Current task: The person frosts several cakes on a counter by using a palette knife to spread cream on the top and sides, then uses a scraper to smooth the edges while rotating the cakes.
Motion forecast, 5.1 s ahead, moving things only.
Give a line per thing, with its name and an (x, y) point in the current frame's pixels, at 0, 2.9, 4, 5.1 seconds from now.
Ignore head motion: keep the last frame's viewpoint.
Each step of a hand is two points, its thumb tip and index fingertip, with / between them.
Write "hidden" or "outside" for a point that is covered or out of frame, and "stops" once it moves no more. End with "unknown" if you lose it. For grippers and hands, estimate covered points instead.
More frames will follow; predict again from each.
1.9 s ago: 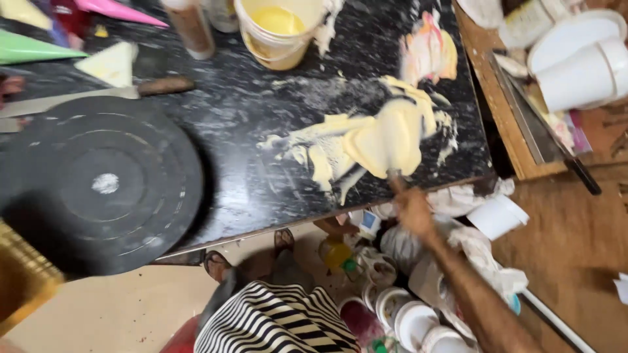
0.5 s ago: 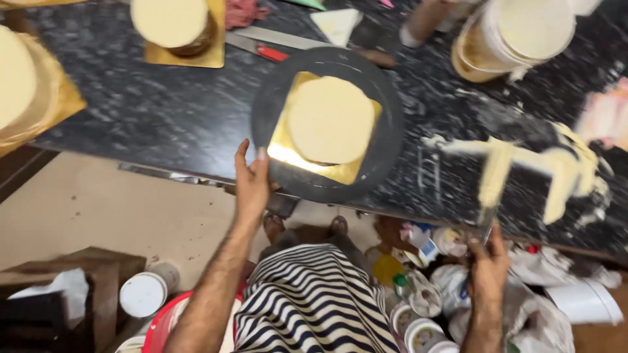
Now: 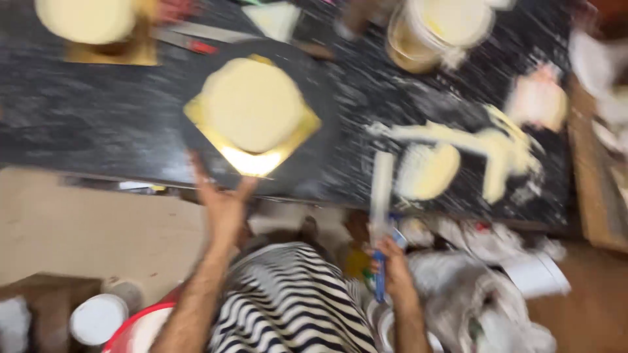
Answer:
blue-handled palette knife: (381, 221) (525, 209) (449, 245) hidden
black round cake turntable: (257, 120) (291, 133) (287, 127) (288, 163)
frosted cake on gold board: (252, 108) (279, 142) (298, 123) (268, 177)
left hand: (255, 181)/(194, 153) (261, 186)/(202, 160) (273, 174)/(245, 160) (257, 231)/(256, 214)
right hand: (381, 247)/(380, 237) (537, 235)/(534, 212) (455, 252)/(453, 236) unknown

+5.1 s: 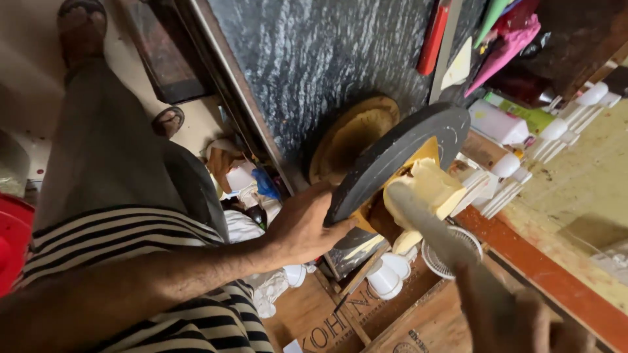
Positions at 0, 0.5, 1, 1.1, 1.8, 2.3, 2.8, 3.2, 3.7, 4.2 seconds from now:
blue-handled palette knife: hidden hidden (450, 285) (394, 265) (369, 252) (386, 218) (379, 229) (351, 241) (388, 261) (426, 276)
black round cake turntable: (397, 165) (422, 172) (436, 186) (426, 156) (436, 141) (424, 144) (443, 164) (408, 126) (455, 122) (432, 130)
frosted cake on gold board: (420, 201) (442, 197) (447, 201) (433, 163) (436, 140) (431, 136) (449, 163) (413, 118) (465, 115) (447, 140)
left hand: (350, 224)/(348, 197) (384, 194)/(365, 175) (398, 174)/(384, 146) (388, 160)/(369, 120) (407, 189)/(393, 151) (383, 170)/(376, 148) (400, 179)/(387, 155) (369, 160)/(328, 119) (447, 159)/(417, 112) (386, 131)/(340, 96)

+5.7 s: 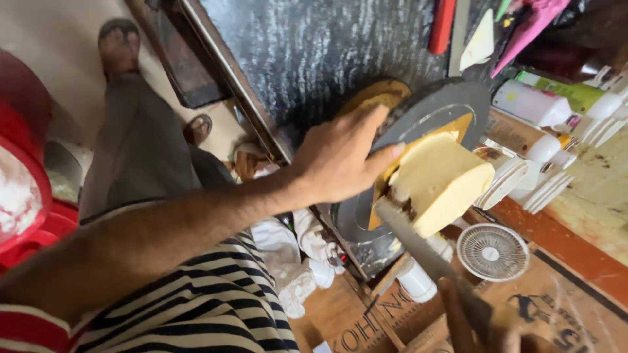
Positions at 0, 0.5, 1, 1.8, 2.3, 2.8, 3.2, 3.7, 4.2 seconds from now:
blue-handled palette knife: hidden (418, 280) (420, 270) (417, 261) (386, 275) (536, 268) (491, 250) (497, 272) hidden
black round cake turntable: (412, 159) (426, 166) (430, 156) (436, 142) (430, 158) (416, 196) (415, 180) (437, 183) (453, 223)
frosted cake on gold board: (439, 181) (436, 168) (440, 154) (447, 132) (445, 156) (444, 217) (442, 210) (462, 215) (474, 234)
left hand: (396, 146)/(382, 121) (395, 165)/(375, 129) unknown

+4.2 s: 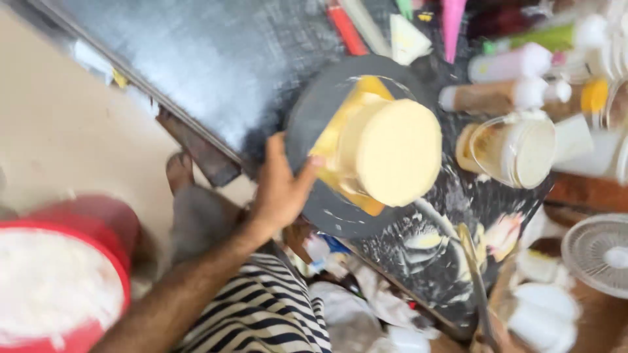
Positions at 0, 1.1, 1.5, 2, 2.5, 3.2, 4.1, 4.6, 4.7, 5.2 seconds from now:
blue-handled palette knife: hidden (446, 263) (406, 280) (475, 198) (352, 192) (378, 137) (354, 178) (479, 232) (470, 207) (400, 214)
black round cake turntable: (361, 145) (343, 107) (347, 125) (279, 136) (281, 125) (271, 126) (263, 91) (296, 81) (312, 82) (345, 90)
frosted cake on gold board: (388, 150) (342, 88) (360, 117) (302, 144) (299, 137) (286, 138) (279, 101) (327, 92) (338, 88) (361, 77)
left hand: (315, 157)/(291, 132) (301, 147)/(259, 132) (299, 148)/(256, 132) (248, 177)/(229, 165) (257, 182)/(243, 169) (243, 187)/(231, 176) (248, 84)/(240, 83) (244, 115)/(229, 88) (254, 110)/(246, 97) (311, 164)/(294, 152)

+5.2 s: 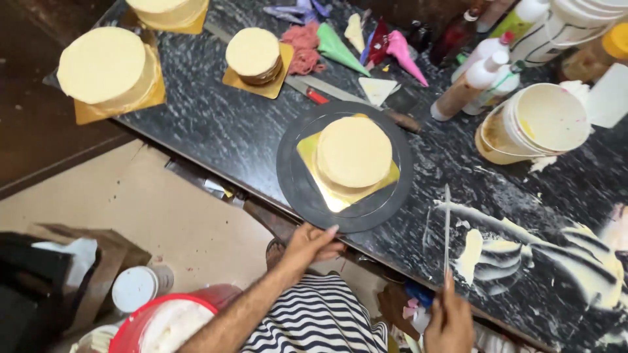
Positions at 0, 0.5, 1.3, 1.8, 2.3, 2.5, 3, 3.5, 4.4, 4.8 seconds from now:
blue-handled palette knife: (447, 260) (410, 216) (379, 214) (405, 221) (386, 214) (382, 212) (382, 207) (380, 208) (533, 315) (437, 263)
black round cake turntable: (344, 167) (349, 177) (349, 170) (349, 172) (353, 168) (353, 168) (351, 163) (359, 165) (344, 176) (327, 159)
frosted cake on gold board: (352, 155) (354, 169) (356, 165) (358, 170) (364, 161) (361, 161) (366, 159) (367, 162) (346, 167) (321, 150)
left hand: (332, 222)/(325, 220) (283, 192)/(284, 187) (324, 246)/(320, 231) (288, 170)/(283, 167) (315, 238)/(317, 219) (303, 215)/(293, 193) (308, 221)/(297, 199) (316, 220)/(307, 204) (302, 220)/(289, 207) (295, 210)/(293, 195)
right hand: (437, 305)/(447, 276) (413, 259)/(418, 234) (394, 257)/(392, 230) (408, 265)/(408, 237) (394, 268)/(395, 238) (390, 266)/(391, 236) (391, 264)/(390, 233) (386, 264)/(388, 234) outside/(508, 346) (451, 314)/(440, 306)

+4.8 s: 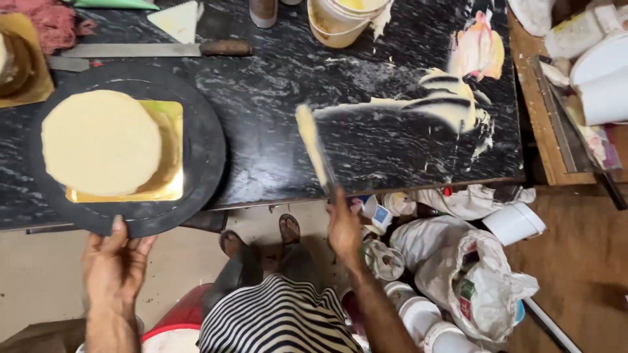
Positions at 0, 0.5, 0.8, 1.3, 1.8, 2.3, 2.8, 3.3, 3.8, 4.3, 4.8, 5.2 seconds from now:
blue-handled palette knife: (323, 169) (365, 133) stops
black round cake turntable: (126, 149) (145, 142) (139, 160) (153, 135) (133, 138) (124, 129) (126, 130) (135, 130) (141, 131) (153, 135) (160, 139) (155, 137)
frosted cake on gold board: (108, 144) (138, 135) (134, 160) (154, 138) (139, 132) (116, 117) (126, 123) (139, 124) (141, 125) (153, 134) stops
black rectangular scraper: (218, 24) (218, 24) (223, 42) (300, 58) (258, 182) (232, 198) (231, 216) (271, 161) (232, 140) (230, 147) stops
left hand: (125, 223)/(118, 208) (107, 193)/(108, 186) (100, 209)/(104, 204) (144, 206)/(147, 204) (117, 199)/(57, 173) (135, 197)/(60, 165) (134, 199)/(89, 179) (156, 220)/(133, 205) (110, 223)/(79, 200) (149, 240)/(133, 213) (163, 252)/(153, 223) (195, 259)/(185, 219)
right hand: (354, 201)/(347, 200) (323, 136)/(322, 121) (215, 36)/(214, 14) (269, 60)/(265, 46) (240, 184)/(236, 175) (199, 206)/(192, 199) (202, 218)/(194, 209) (243, 166)/(240, 157) (211, 151)/(185, 139) (214, 155)/(191, 144) (217, 157)/(194, 145) (218, 159)/(196, 146)

